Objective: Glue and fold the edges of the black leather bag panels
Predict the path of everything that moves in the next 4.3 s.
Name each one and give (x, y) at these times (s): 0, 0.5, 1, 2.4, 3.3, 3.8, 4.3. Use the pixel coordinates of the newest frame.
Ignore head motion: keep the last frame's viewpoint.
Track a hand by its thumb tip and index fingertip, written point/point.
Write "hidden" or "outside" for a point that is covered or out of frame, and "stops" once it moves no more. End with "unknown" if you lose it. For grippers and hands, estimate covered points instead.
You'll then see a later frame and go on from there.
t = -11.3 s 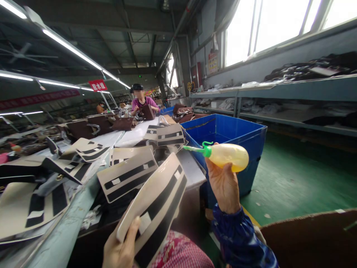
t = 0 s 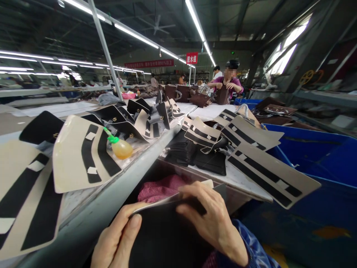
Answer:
black leather panel with beige backing: (166, 232) (169, 235) (168, 232) (174, 220) (176, 214) (176, 212) (183, 211)
right hand: (176, 208)/(179, 194) (175, 201)/(177, 195) (174, 195)/(173, 201) (194, 202)/(195, 197) (217, 178)/(225, 189) (217, 182)/(227, 194) (218, 180)/(228, 193)

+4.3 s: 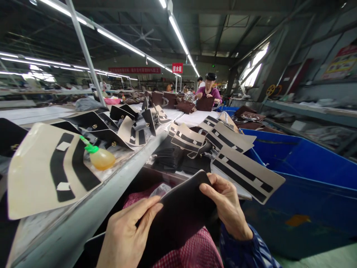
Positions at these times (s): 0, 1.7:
black leather panel with beige backing: (167, 220) (186, 208)
left hand: (161, 203)/(161, 199) (172, 189)/(177, 181)

